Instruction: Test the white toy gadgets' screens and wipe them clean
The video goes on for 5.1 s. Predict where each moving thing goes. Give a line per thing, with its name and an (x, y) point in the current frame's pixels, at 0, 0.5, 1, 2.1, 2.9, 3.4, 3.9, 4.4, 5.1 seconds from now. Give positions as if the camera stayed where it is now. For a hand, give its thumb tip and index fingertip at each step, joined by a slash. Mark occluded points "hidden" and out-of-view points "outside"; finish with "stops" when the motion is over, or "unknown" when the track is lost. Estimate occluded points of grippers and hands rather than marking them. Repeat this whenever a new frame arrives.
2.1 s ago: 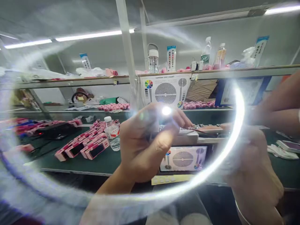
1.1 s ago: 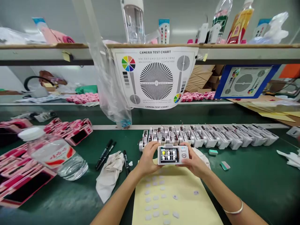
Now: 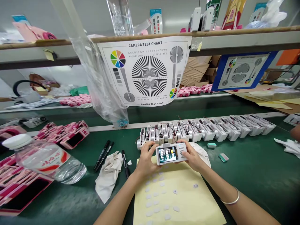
right hand: (180, 152)/(178, 142) (180, 154)/(178, 143) (181, 155)/(177, 142) (179, 154)/(177, 142) (179, 153)/(178, 142) (179, 153)/(177, 142) (179, 152)/(177, 141) (179, 152)/(177, 140) (182, 159)/(176, 139)

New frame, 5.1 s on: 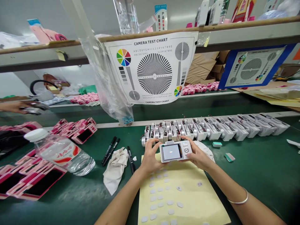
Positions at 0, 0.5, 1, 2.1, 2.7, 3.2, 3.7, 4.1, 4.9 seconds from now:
white toy camera: (176, 151) (176, 151) (176, 152) (177, 152) (177, 151) (178, 153) (186, 178) (183, 162) (182, 161)
left hand: (168, 160)/(163, 145) (167, 159)/(163, 145) (167, 158)/(162, 145) (168, 158)/(163, 144) (168, 158)/(163, 145) (171, 163)/(165, 145) (182, 178)/(180, 158) (168, 187)/(168, 156) (172, 176)/(170, 157)
right hand: (187, 157)/(181, 137) (187, 157)/(181, 137) (186, 158)/(180, 138) (183, 152)/(183, 142) (184, 151)/(182, 141) (185, 165)/(185, 134) (188, 200)/(193, 155) (207, 175)/(197, 151) (195, 159)/(192, 150)

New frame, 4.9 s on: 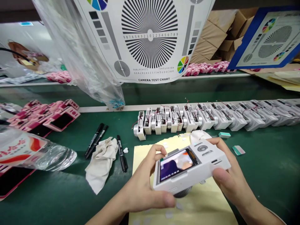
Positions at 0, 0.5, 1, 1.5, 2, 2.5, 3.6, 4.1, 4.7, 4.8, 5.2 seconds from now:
white toy camera: (190, 167) (165, 140) (174, 145) (177, 148) (178, 147) (188, 164) (176, 161) (166, 153) (177, 157) (173, 159) (176, 174)
white wiping cloth: (200, 136) (200, 136) (188, 168) (182, 161) (181, 167) (235, 130) (224, 127) (267, 159) (197, 151) stops
left hand: (176, 203)/(169, 156) (165, 154)/(170, 149) (183, 171)/(171, 148) (183, 172)/(173, 147) (183, 176)/(175, 149) (177, 195)/(186, 159) (162, 187)/(182, 158) (150, 179)/(176, 153) (167, 172)/(166, 139) (171, 175)/(159, 140) (178, 189)/(163, 157)
right hand: (214, 170)/(203, 148) (201, 142)/(193, 136) (189, 157)/(190, 160) (182, 158)/(185, 163) (191, 163)/(188, 163) (238, 121)/(249, 126) (240, 122)/(223, 121) (224, 124)/(220, 129) (194, 143)/(185, 130) (185, 146)/(178, 133) (177, 155)/(169, 143)

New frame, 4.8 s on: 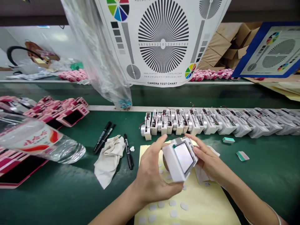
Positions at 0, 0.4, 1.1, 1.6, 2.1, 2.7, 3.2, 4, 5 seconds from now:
white toy camera: (180, 159) (184, 173) (188, 169) (183, 178) (181, 181) (188, 178) (188, 181) (188, 177) (183, 175)
white wiping cloth: (206, 167) (206, 167) (206, 167) (206, 167) (204, 177) (202, 181) (202, 186) (201, 185) (210, 166)
left hand: (179, 173)/(170, 138) (188, 184)/(177, 153) (191, 189)/(203, 190) (187, 191)/(185, 160) (189, 189)/(194, 164) (190, 187)/(190, 162) (194, 193)/(192, 170) (192, 188)/(192, 165) (190, 187)/(189, 158)
right hand: (192, 147)/(184, 135) (184, 155)/(176, 144) (189, 151)/(182, 140) (192, 163)/(186, 149) (201, 163)/(202, 161) (192, 173)/(194, 169) (196, 178)/(198, 173) (193, 173)/(198, 171) (210, 152)/(211, 151)

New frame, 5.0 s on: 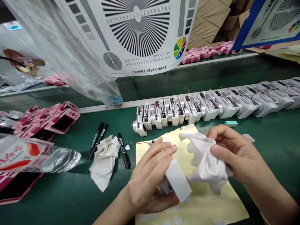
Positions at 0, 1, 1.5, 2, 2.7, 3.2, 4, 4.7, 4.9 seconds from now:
white toy camera: (174, 178) (184, 153) (189, 149) (187, 183) (182, 157) (182, 158) (169, 140) (179, 152) (182, 153)
white wiping cloth: (208, 161) (214, 145) stops
right hand: (207, 145)/(208, 143) (201, 150)/(193, 133) (194, 161)/(206, 148) (192, 196)/(192, 166) (196, 154)/(189, 138) (195, 154)/(191, 141) (184, 143)/(186, 145) (192, 151)/(180, 136) (201, 144)/(186, 136)

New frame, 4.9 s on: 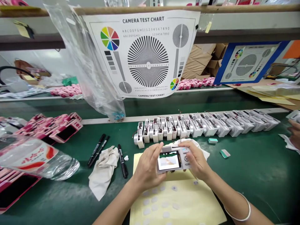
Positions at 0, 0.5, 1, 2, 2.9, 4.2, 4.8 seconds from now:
white toy camera: (173, 159) (175, 160) (175, 160) (175, 159) (187, 101) (178, 104) (178, 104)
white toy camera: (139, 134) (139, 134) (139, 134) (139, 134) (139, 134) (138, 134) (129, 135)
left hand: (163, 167)/(163, 144) (165, 166)/(162, 144) (165, 165)/(160, 145) (165, 165)/(161, 145) (141, 142)/(136, 130) (143, 141)/(139, 131) (126, 135)/(122, 135)
right hand: (186, 152)/(177, 147) (190, 150)/(181, 147) (191, 150)/(181, 147) (190, 151)/(182, 148) (190, 96)/(191, 95) (177, 131)/(173, 129) (177, 169)/(172, 172)

